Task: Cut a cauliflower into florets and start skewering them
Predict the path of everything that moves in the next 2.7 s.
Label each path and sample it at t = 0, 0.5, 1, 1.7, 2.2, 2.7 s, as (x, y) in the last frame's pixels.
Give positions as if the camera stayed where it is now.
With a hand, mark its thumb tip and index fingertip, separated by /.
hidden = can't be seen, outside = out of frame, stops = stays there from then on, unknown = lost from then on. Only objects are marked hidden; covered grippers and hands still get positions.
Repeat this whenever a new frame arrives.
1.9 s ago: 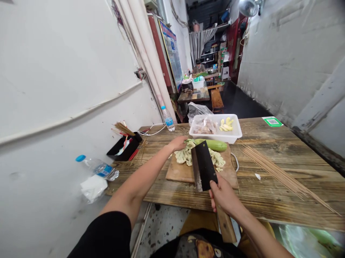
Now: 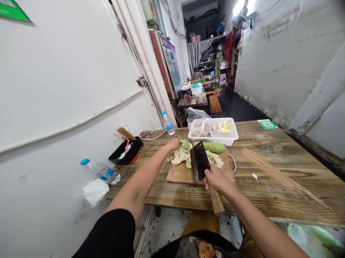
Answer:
black cleaver with wooden handle: (202, 168) (204, 169) (197, 164) (198, 161) (198, 166) (192, 166)
right hand: (204, 172)/(202, 170) (206, 173)/(204, 170) (199, 168)/(198, 167) (200, 163)/(198, 163) (202, 171)/(201, 168) (194, 170)/(192, 167)

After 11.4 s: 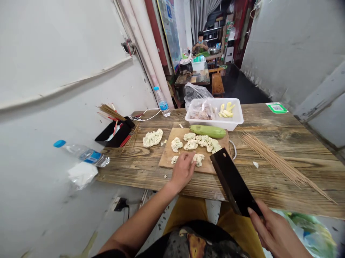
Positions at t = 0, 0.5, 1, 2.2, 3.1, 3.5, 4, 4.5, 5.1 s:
black cleaver with wooden handle: (237, 189) (226, 185) (225, 187) (229, 185) (226, 187) (224, 187) (221, 183) (221, 181) (228, 180)
left hand: (195, 162)/(196, 154) (193, 161)/(195, 155) (193, 163)/(196, 157) (190, 162)/(193, 155) (195, 165)/(192, 162) (193, 160)/(190, 162) (193, 163)/(195, 157) (190, 162)/(190, 156) (190, 166)/(194, 157)
right hand: (247, 210)/(245, 205) (241, 204)/(237, 205) (237, 203)/(234, 208) (238, 196)/(238, 200) (240, 202)/(238, 207) (238, 202)/(235, 206) (236, 199)/(232, 200) (233, 188)/(232, 193) (239, 191)/(236, 195)

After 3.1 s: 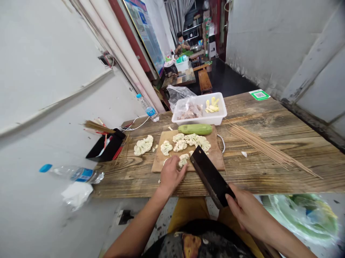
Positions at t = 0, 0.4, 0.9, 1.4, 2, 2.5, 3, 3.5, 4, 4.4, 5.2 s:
black cleaver with wooden handle: (213, 182) (212, 182) (210, 179) (209, 177) (215, 175) (211, 177) (210, 177) (208, 177) (211, 175) (207, 176) (214, 166)
cauliflower floret: (183, 160) (184, 158) (184, 160) (182, 160) (182, 162) (183, 160) (184, 161) (185, 158) (182, 160) (181, 160) (172, 160)
left hand: (184, 166)/(181, 162) (182, 161)/(180, 163) (182, 163)/(183, 158) (179, 163)/(179, 157) (180, 167)/(182, 157) (181, 164)/(182, 157) (182, 164)/(184, 158) (182, 163)/(183, 157) (180, 161)/(182, 156) (180, 161)/(182, 156) (170, 160)/(171, 155)
right hand: (227, 194)/(226, 199) (225, 194)/(224, 199) (225, 192)/(222, 193) (219, 182)/(220, 187) (225, 183)/(224, 188) (224, 189)/(223, 191) (225, 190)/(224, 191) (224, 191)/(223, 193) (220, 181)/(223, 188) (218, 187)/(218, 188) (225, 179)/(225, 183)

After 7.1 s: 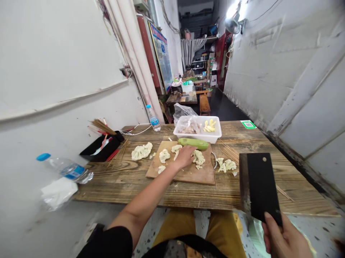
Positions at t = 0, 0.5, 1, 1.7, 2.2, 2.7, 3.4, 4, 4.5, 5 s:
black cleaver with wooden handle: (260, 192) (254, 193) (211, 192) (205, 191) (198, 183) (203, 188) (200, 186) (198, 185) (194, 184) (191, 182)
cauliflower floret: (198, 158) (193, 155) (184, 170) (184, 167) (182, 166) (181, 165) (180, 166) (173, 170) stops
left hand: (193, 157)/(197, 148) (190, 161)/(192, 160) (182, 182)/(187, 173) (183, 171)/(183, 163) (182, 171)/(182, 164) (180, 170)/(179, 163) (180, 170)/(179, 164) (169, 176)/(169, 169) (171, 173)/(174, 166) (169, 173)/(172, 167)
right hand: (263, 213)/(268, 228) (258, 215)/(262, 228) (219, 208)/(216, 209) (217, 208)/(215, 209) (212, 202)/(207, 200) (213, 195)/(211, 199) unknown

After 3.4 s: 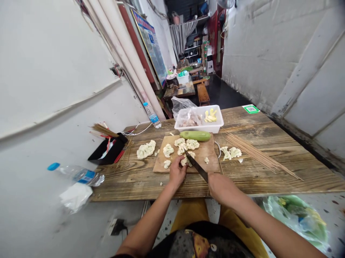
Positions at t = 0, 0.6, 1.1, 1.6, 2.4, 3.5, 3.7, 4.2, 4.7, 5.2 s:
black cleaver with wooden handle: (207, 177) (205, 176) (201, 176) (197, 174) hidden (231, 177) (228, 176) (216, 182) (218, 182) (213, 178)
cauliflower floret: (185, 160) (179, 164) (180, 164) (178, 165) (182, 161) (217, 143) stops
small cauliflower floret: hidden (190, 155) (190, 155) (190, 155) (190, 155) (189, 154) (193, 153) (193, 163) stops
left hand: (186, 163)/(184, 158) (175, 170)/(175, 163) (177, 167)/(179, 161) (175, 167)/(177, 161) (181, 164)/(184, 159) (188, 152)/(188, 152) (187, 156)/(189, 154) (192, 162)/(192, 157) (193, 160)/(196, 158) (192, 159)/(196, 157)

